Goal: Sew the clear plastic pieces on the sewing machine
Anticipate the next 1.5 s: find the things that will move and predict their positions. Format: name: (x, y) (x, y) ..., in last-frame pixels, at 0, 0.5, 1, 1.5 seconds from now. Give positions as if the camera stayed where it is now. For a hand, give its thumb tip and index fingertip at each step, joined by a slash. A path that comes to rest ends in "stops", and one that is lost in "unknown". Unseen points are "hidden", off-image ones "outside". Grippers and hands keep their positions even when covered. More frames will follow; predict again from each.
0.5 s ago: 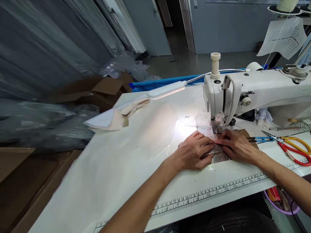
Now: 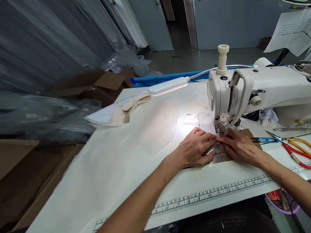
left hand: (214, 150)/(217, 143) (215, 146)/(216, 139) (215, 144)/(216, 133) (215, 144)/(215, 130)
right hand: (224, 143)/(215, 140) (223, 141)/(216, 137) (226, 135)/(222, 137) (230, 130)/(228, 133)

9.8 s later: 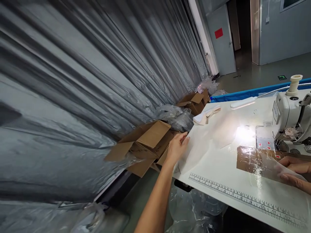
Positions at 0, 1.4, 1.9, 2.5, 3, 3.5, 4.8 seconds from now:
translucent white sheet: (224, 139) (226, 134) (225, 135) (226, 123) (222, 132) (220, 133) (224, 130)
left hand: (187, 136)/(187, 132) (219, 114)/(218, 118) (220, 118)/(225, 114) (219, 101)/(220, 102) (240, 139)/(233, 123) (236, 116)/(230, 113) (242, 136)/(243, 124)

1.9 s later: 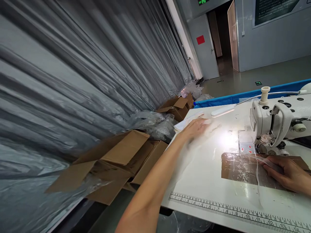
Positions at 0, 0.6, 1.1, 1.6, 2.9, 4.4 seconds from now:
translucent white sheet: (209, 144) (209, 131) (206, 141) (204, 141) (207, 140) (207, 139)
left hand: (204, 125)/(208, 120) (201, 108)/(203, 108) (224, 146)/(217, 130) (219, 122)/(214, 119) (226, 143)/(226, 131) (254, 165)/(259, 163)
right hand: (262, 165)/(258, 166) (262, 164)/(259, 168) (263, 165)/(259, 167) (263, 166)/(261, 169) (267, 165)/(266, 168) (272, 156)/(267, 155)

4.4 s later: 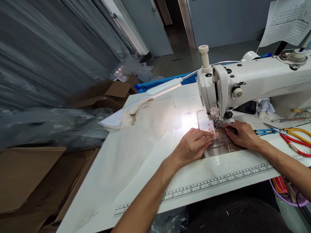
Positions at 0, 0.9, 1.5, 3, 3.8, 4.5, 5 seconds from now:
left hand: (210, 141)/(215, 139) (208, 140)/(205, 142) (209, 138)/(208, 134) (213, 145)/(215, 146) (213, 146)/(215, 146) (203, 137)/(203, 134) (212, 143)/(212, 136)
right hand: (226, 129)/(223, 129) (215, 143)/(218, 149) (216, 136)/(214, 136) (224, 137)/(213, 135) (226, 141)/(214, 139) (224, 145)/(215, 144) (224, 144)/(215, 145)

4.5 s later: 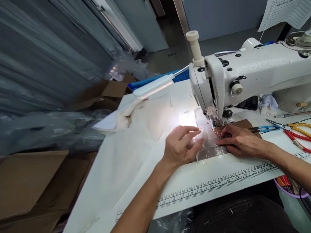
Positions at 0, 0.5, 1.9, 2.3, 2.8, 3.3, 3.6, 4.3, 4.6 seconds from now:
left hand: (201, 138)/(201, 134) (211, 144)/(211, 136) (211, 133)/(211, 125) (211, 133)/(211, 125) (211, 133)/(211, 123) (211, 146)/(213, 144) (211, 147)/(213, 144) stops
right hand: (225, 145)/(215, 144) (224, 144)/(215, 144) (222, 137)/(213, 136) stops

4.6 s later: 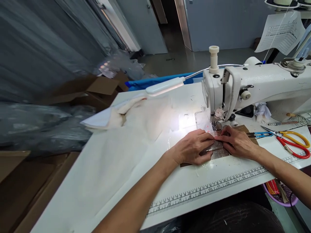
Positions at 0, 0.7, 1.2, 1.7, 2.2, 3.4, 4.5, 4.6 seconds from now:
translucent white sheet: (147, 127) (147, 125) (148, 124) (148, 123) (148, 125) (151, 130) (145, 135) (147, 136)
left hand: (211, 151)/(215, 146) (212, 148)/(214, 140) (211, 145)/(213, 135) (213, 144)/(210, 132) (213, 140)/(212, 127) (200, 115)/(202, 116) (181, 133)/(181, 132) (167, 122)/(167, 120)
right hand: (222, 141)/(213, 138) (221, 139)/(213, 136) (221, 139)/(213, 133) (222, 126)/(222, 133) (227, 128)/(225, 128) (226, 141)/(218, 133) (227, 139)/(219, 136) (227, 139)/(219, 136)

